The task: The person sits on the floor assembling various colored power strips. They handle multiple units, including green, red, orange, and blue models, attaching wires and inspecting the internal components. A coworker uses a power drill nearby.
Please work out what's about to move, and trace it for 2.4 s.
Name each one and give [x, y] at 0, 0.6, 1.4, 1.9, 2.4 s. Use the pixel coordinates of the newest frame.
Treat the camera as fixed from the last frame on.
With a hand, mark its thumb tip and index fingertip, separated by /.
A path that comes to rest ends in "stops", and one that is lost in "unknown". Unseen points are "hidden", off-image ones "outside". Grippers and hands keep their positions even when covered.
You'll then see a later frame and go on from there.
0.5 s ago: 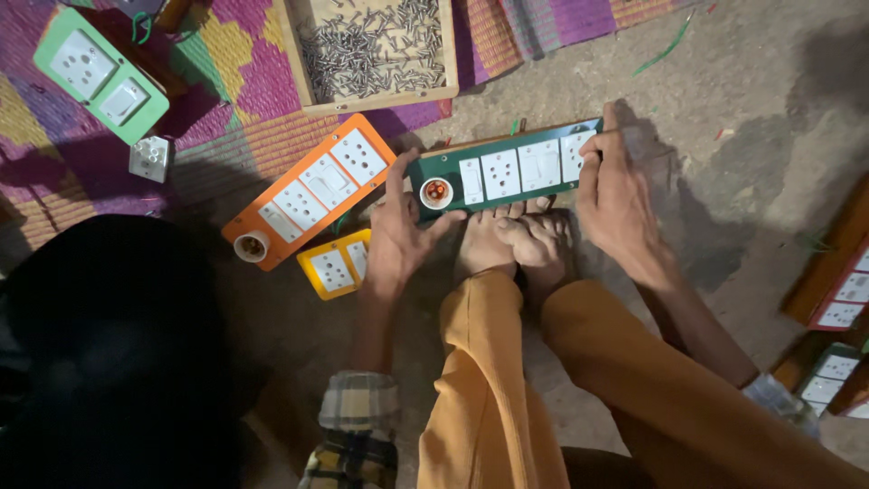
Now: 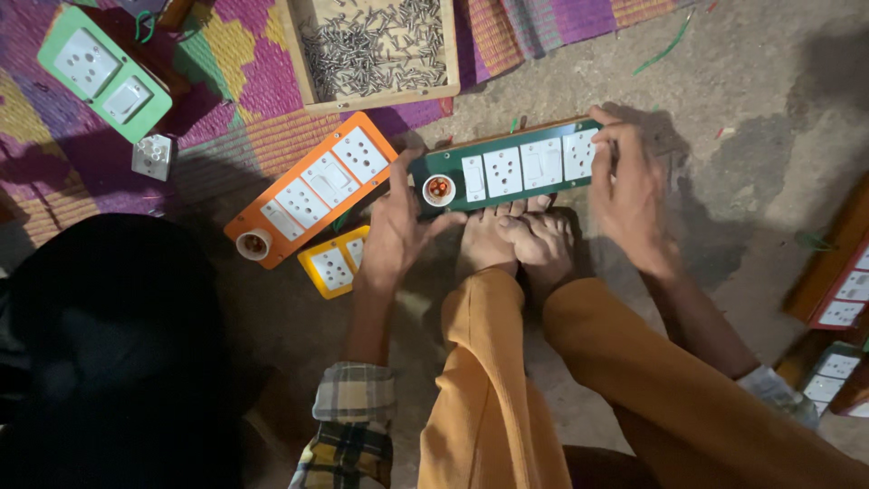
dark green power strip: [511, 168] [512, 166] [524, 164] [551, 152] [552, 147]
left hand: [464, 217]/[417, 149] [466, 213]/[427, 145] [477, 219]/[435, 155] [498, 212]/[455, 146] [443, 204]/[479, 194]
right hand: [602, 143]/[603, 134] [588, 132]/[590, 119] [588, 120]/[596, 113] [619, 101]/[632, 95] [476, 247]/[467, 230]

